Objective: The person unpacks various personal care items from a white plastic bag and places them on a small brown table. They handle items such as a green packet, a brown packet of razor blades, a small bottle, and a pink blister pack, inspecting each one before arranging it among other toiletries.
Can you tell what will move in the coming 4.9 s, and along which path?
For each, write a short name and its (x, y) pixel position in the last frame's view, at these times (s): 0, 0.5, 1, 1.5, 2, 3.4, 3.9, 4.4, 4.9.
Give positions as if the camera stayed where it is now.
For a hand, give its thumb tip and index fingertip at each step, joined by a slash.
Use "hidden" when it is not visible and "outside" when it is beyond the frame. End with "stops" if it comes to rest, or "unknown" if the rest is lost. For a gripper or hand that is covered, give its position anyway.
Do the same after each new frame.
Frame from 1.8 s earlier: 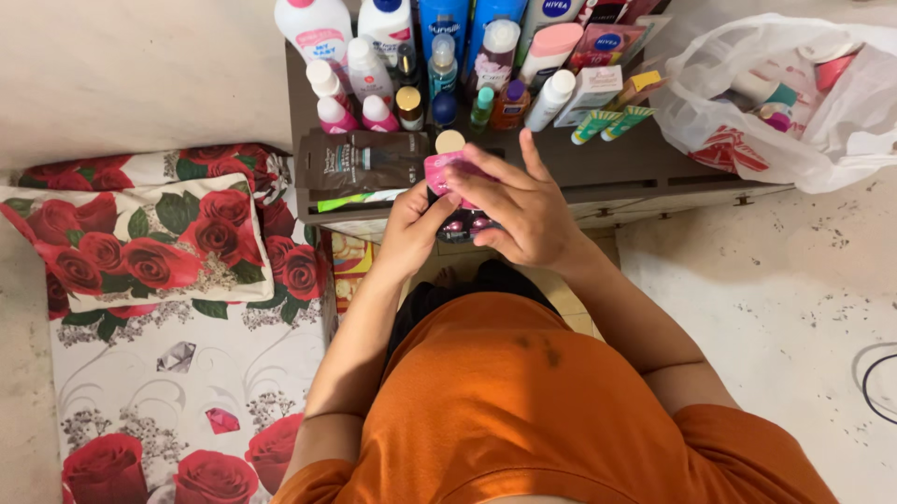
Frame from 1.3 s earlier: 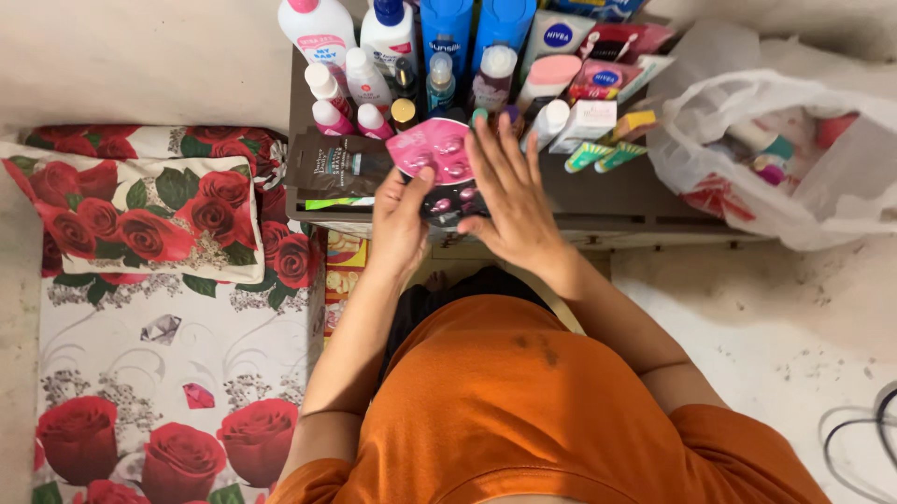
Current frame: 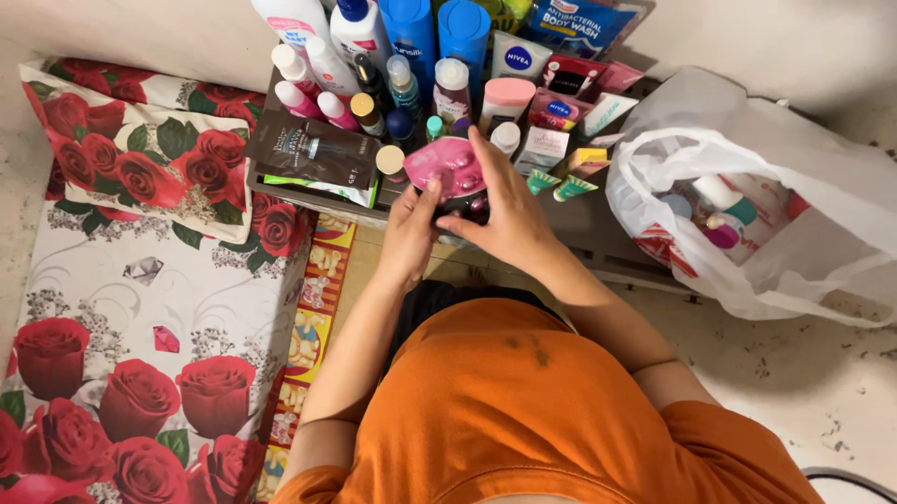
pink and black blister packs: (451, 178) (445, 169) (411, 159) (444, 180) (452, 179) (446, 201) (405, 177) (400, 196) (288, 162)
left hand: (433, 180)/(451, 169) (425, 178)/(451, 170) (377, 165)/(403, 150) (417, 183)/(445, 177) (430, 189)/(455, 186) (439, 204)/(462, 205) (372, 187)/(397, 187) (394, 203)/(412, 205) (256, 179)/(279, 176)
right hand: (443, 226)/(477, 135) (431, 230)/(439, 143) (475, 212)/(482, 166) (472, 220)/(470, 194) (459, 228)/(457, 204) (434, 203)/(430, 157) (438, 254)/(428, 207) (399, 250)/(388, 189) (424, 238)/(414, 219)

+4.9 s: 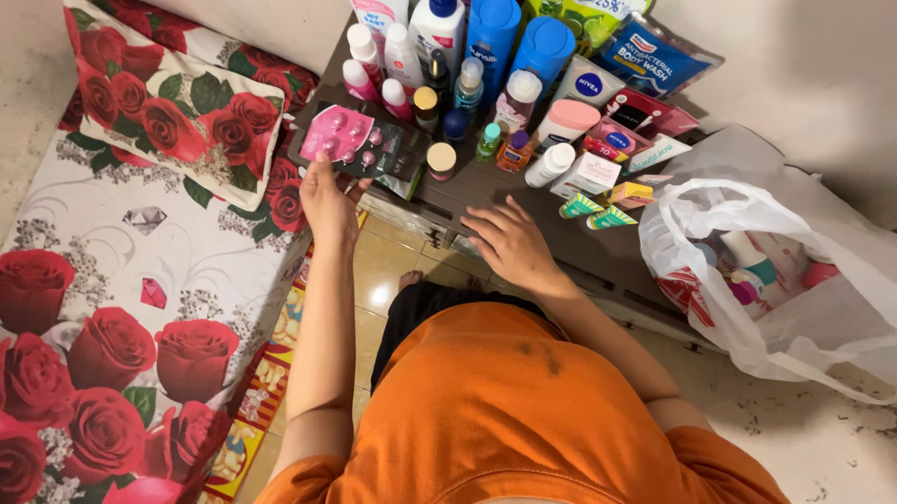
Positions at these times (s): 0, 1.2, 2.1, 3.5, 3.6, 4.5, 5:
pink and black blister packs: (353, 141) (390, 152) (374, 142) (382, 144) (381, 143) (383, 144) (377, 128)
small bottle with cream cap: (442, 160) (442, 160) (443, 163) (428, 159) stops
left hand: (319, 153)/(340, 154) (368, 156)/(365, 172) (340, 146)/(337, 145) (334, 142)/(326, 148) (336, 143)/(327, 146) (349, 152)/(340, 159) (383, 132)/(397, 130)
right hand: (472, 240)/(465, 220) (432, 233)/(432, 217) (420, 171)/(446, 149) (412, 177)/(440, 140) (414, 178)/(442, 141) (421, 184)/(441, 147) (461, 174)/(465, 153)

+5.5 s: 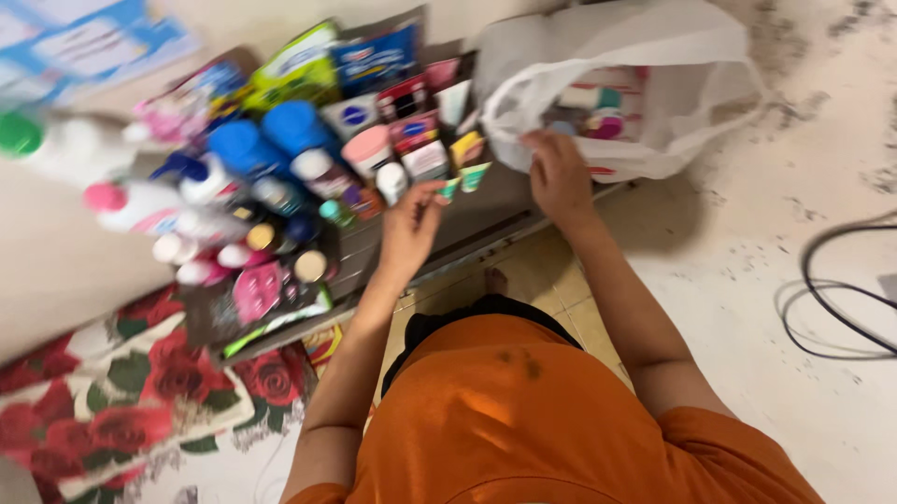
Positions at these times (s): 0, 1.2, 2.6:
white plastic bag: (617, 92) (697, 73) (678, 59)
left hand: (436, 201)/(442, 186) (602, 180)/(602, 136) (604, 92)/(603, 15)
right hand: (538, 162)/(526, 139) (583, 86)/(580, 72) (692, 33)/outside

